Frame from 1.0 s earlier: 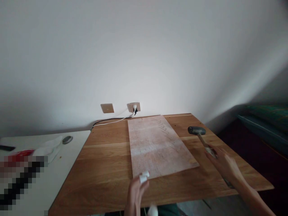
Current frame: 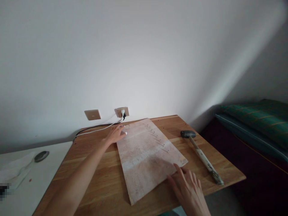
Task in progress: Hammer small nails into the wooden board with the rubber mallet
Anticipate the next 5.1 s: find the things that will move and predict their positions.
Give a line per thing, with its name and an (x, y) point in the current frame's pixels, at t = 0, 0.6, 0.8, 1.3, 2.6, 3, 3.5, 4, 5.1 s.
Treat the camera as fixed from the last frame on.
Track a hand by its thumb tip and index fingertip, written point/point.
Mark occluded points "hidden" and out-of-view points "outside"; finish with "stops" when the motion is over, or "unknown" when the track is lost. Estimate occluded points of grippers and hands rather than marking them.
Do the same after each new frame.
pale wooden board: (145, 154) (139, 164) (137, 164) (139, 170) (135, 165) stops
left hand: (125, 134)/(124, 127) (101, 168)/(102, 160) (97, 175)/(97, 166) (118, 142)/(122, 138) (119, 142)/(125, 141) (122, 138)/(123, 141) (124, 141)/(130, 137) (124, 140)/(127, 143) (124, 143)/(126, 139)
right hand: (171, 179)/(173, 166) (164, 155)/(163, 149) (161, 154)/(160, 147) (151, 140)/(154, 139) (146, 136)/(144, 139) (140, 143)/(139, 143) (142, 136)/(139, 139) (134, 139)/(135, 138) (129, 140)/(129, 141)

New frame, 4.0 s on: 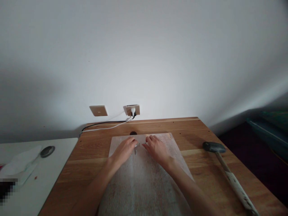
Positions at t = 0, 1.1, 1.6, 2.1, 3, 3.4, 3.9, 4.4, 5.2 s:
rubber mallet with white handle: (229, 175) (229, 175) (229, 175) (232, 177) (158, 210) outside stops
pale wooden board: (144, 175) (144, 175) (144, 175) (144, 175) (148, 174) (148, 173) (113, 181) (98, 184) (93, 185)
left hand: (133, 145)/(136, 149) (133, 149)/(135, 144) (132, 162)/(135, 150) (140, 156)/(147, 147) (111, 200)/(114, 182) (120, 210)/(119, 187) (72, 212)/(70, 194) (38, 202)/(42, 189) (38, 179)/(38, 174)
right hand: (145, 144)/(146, 143) (139, 145)/(139, 146) (156, 156)/(152, 151) (222, 173)/(225, 164) (164, 195)/(154, 182) (188, 175)/(184, 166) (148, 184)/(146, 172) (127, 190)/(127, 178) (126, 188)/(125, 178)

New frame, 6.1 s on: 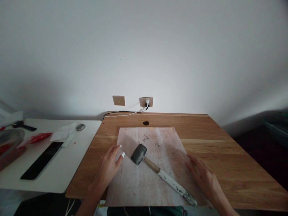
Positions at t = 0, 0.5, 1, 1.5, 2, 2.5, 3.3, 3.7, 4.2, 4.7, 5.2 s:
rubber mallet with white handle: (162, 174) (162, 174) (206, 164) (226, 160) stops
pale wooden board: (151, 160) (168, 164) (168, 164) (168, 164) (168, 164) (168, 164) (168, 164) (166, 161) (155, 157) (156, 155) (156, 153)
small metal nail: hidden hidden hidden hidden hidden (162, 139) (180, 134) (178, 130) (174, 132) stops
left hand: (119, 154)/(121, 147) (137, 153)/(141, 148) (152, 145)/(157, 141) (157, 144)/(164, 140) (155, 142)/(162, 138) (160, 142)/(163, 142) (180, 134)/(180, 133) (176, 131)/(179, 130) (171, 132)/(175, 132) (172, 132)/(173, 133) (170, 133)/(175, 125)
right hand: (189, 163)/(186, 158) (192, 178)/(190, 164) (200, 160)/(194, 153) (219, 154)/(217, 153) (219, 158)/(218, 155) (208, 147)/(205, 144) (185, 136)/(184, 133) (194, 148)/(192, 143) (181, 143)/(179, 138) (184, 143)/(181, 139) (217, 153)/(216, 148)

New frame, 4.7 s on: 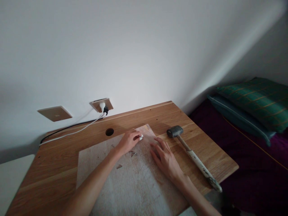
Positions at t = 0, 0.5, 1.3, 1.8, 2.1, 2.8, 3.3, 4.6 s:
rubber mallet with white handle: (191, 154) (192, 154) (170, 155) (167, 159) (167, 158) (166, 159) (167, 157) (163, 158)
left hand: (140, 138)/(142, 139) (139, 139)/(142, 128) stops
right hand: (154, 150)/(150, 145) (183, 147)/(182, 140) (161, 151)/(158, 143) (159, 154)/(154, 143) (160, 152)/(155, 141) (159, 154)/(154, 142) (160, 155)/(159, 143) (159, 158)/(156, 149)

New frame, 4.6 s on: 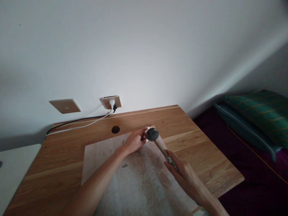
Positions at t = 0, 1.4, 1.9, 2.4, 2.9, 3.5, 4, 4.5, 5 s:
rubber mallet with white handle: (171, 161) (172, 162) (172, 162) (171, 162) (172, 163) (171, 163) (171, 163) (185, 161) (191, 158)
left hand: (143, 140)/(150, 130) (144, 140)/(149, 129) (144, 140)/(149, 128) (144, 140)/(150, 129) (144, 140)/(149, 129) (144, 140)/(150, 129) (144, 140)/(150, 129) (147, 140)/(147, 130) (133, 137)/(131, 130)
right hand: (166, 161)/(162, 151) (167, 160)/(164, 152) (168, 161)/(165, 152) (167, 161)/(163, 152) (167, 161)/(164, 152) (167, 162)/(163, 153) (167, 162)/(164, 153) (179, 161)/(177, 153) (189, 158)/(186, 152)

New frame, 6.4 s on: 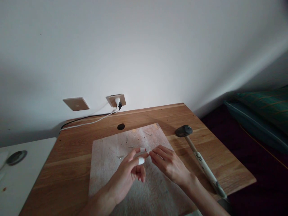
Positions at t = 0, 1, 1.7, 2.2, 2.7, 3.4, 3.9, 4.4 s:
left hand: (145, 157)/(145, 153) (149, 164)/(149, 155) (146, 167)/(146, 152) (147, 187)/(153, 163) (139, 178)/(138, 155) (134, 167)/(134, 150) (132, 170)/(140, 167) (133, 177)/(131, 152)
right hand: (152, 157)/(150, 159) (152, 154)/(151, 160) (154, 164)/(148, 162) (158, 159)/(157, 162) (156, 163)/(153, 159) (146, 157)/(147, 151) (146, 157)/(153, 149) (146, 159)/(149, 155)

